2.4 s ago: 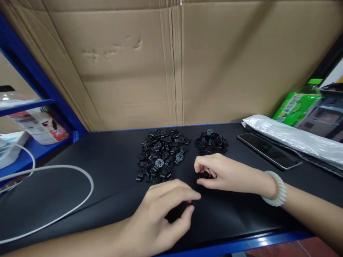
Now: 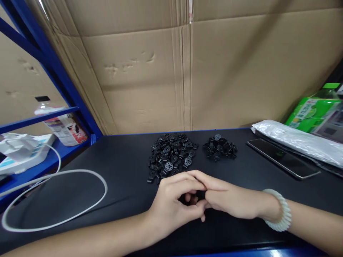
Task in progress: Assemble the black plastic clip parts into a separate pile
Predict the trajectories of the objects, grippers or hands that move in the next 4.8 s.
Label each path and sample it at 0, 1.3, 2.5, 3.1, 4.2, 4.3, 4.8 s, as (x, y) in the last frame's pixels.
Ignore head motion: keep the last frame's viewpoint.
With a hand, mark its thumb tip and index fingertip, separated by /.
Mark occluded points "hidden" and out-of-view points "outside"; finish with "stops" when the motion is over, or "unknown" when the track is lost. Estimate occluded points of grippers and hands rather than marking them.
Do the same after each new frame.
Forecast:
black plastic clip: hidden hidden (198, 190) (202, 196) hidden hidden hidden
left hand: (200, 200)/(209, 194) (207, 231)/(220, 243) (205, 201)/(204, 185) (209, 204)/(216, 192) (206, 219)/(222, 224) (209, 229)/(228, 238) (208, 238)/(226, 250)
right hand: (203, 202)/(184, 191) (216, 160)/(202, 149) (204, 203)/(204, 182) (208, 201)/(196, 185) (223, 153)/(212, 140) (219, 157)/(206, 146) (203, 176)/(193, 173)

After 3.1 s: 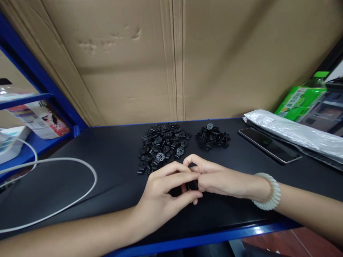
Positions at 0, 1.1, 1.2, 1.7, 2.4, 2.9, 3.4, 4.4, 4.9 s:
black plastic clip: hidden hidden hidden (181, 165) (180, 162) (184, 165) (188, 181) (194, 179) hidden
left hand: (199, 192)/(206, 180) (195, 207)/(210, 210) (198, 216)/(216, 223) (197, 224)/(213, 234) (197, 215)/(215, 228) (183, 173)/(179, 160) (196, 190)/(194, 180) (187, 180)/(190, 177) (196, 210)/(207, 218)
right hand: (197, 190)/(186, 174) (215, 142)/(204, 129) (211, 146)/(197, 136) (194, 165)/(184, 163) (186, 164)/(181, 160) (187, 172)/(188, 157) (192, 187)/(179, 170) (199, 190)/(179, 171) (206, 155)/(187, 145)

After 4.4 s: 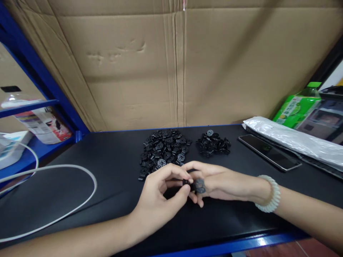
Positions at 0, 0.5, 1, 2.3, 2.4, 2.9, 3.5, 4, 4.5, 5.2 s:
black plastic clip: hidden (180, 170) (191, 176) (191, 192) (191, 192) (188, 193) (191, 181) (195, 173) (194, 176) hidden
left hand: (189, 187)/(192, 184) (198, 219)/(209, 227) (196, 214)/(208, 216) (199, 196)/(206, 190) (197, 195)/(206, 191) (189, 193)/(201, 194) (181, 176)/(192, 174) (185, 185)/(202, 182) (186, 191)/(205, 189) (195, 205)/(200, 182)
right hand: (201, 197)/(181, 178) (208, 161)/(189, 151) (197, 176)/(189, 172) (198, 199)/(176, 180) (197, 198)/(175, 180) (195, 195)/(169, 181) (195, 191)/(177, 173) (205, 171)/(201, 172) (192, 180)/(193, 182) (229, 135)/(213, 125)

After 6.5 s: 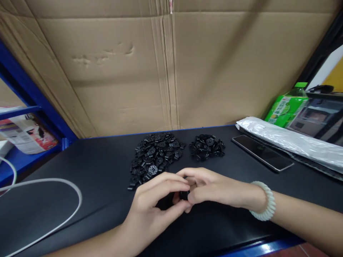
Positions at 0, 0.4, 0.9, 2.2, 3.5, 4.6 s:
black plastic clip: (184, 195) (187, 203) (184, 205) hidden hidden hidden
black plastic clip: hidden hidden hidden (194, 182) (178, 193) (181, 205)
left hand: (188, 200)/(193, 192) (188, 206)/(196, 200) (183, 206)/(193, 205) (179, 208)/(201, 196) (188, 207)/(181, 192) (186, 209)/(192, 208)
right hand: (190, 204)/(175, 190) (194, 211)/(179, 198) (191, 210)/(181, 203) (193, 172)/(185, 173) (179, 203)/(171, 189) (189, 210)/(178, 201)

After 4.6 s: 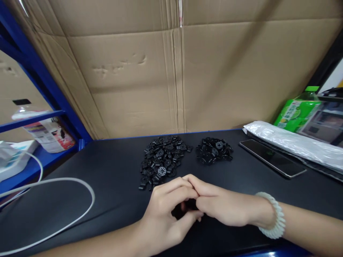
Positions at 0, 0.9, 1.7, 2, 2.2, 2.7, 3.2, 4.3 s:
black plastic clip: hidden hidden hidden (194, 189) (196, 193) (195, 197) (193, 203) hidden
left hand: (196, 208)/(202, 207) (195, 217)/(210, 202) (194, 221)/(210, 202) (193, 199)/(203, 192) (194, 200)/(204, 189) (201, 205)/(206, 194) (196, 207)/(202, 201) (188, 205)/(197, 199)
right hand: (198, 209)/(188, 200) (215, 152)/(209, 149) (215, 159)/(226, 166) (207, 169)/(218, 177) (200, 176)/(199, 179) (204, 209)/(185, 193) (206, 210)/(186, 196) (218, 154)/(204, 145)

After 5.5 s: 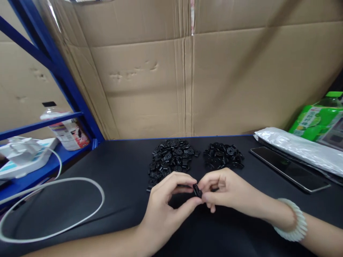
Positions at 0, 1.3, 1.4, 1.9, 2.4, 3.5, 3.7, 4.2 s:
black plastic clip: (197, 191) (198, 209) (198, 208) (210, 200) hidden hidden hidden hidden
left hand: (197, 198)/(197, 185) (200, 210)/(208, 213) (199, 211)/(208, 213) (192, 208)/(206, 211) (192, 212)/(211, 197) (186, 191)/(192, 191) (193, 196)/(195, 195) (199, 203)/(202, 194)
right hand: (199, 198)/(198, 195) (205, 211)/(195, 203) (205, 211)/(195, 203) (221, 214)/(195, 192) (230, 149)/(224, 147) (216, 186)/(216, 191) (206, 201)/(201, 194) (199, 201)/(198, 199)

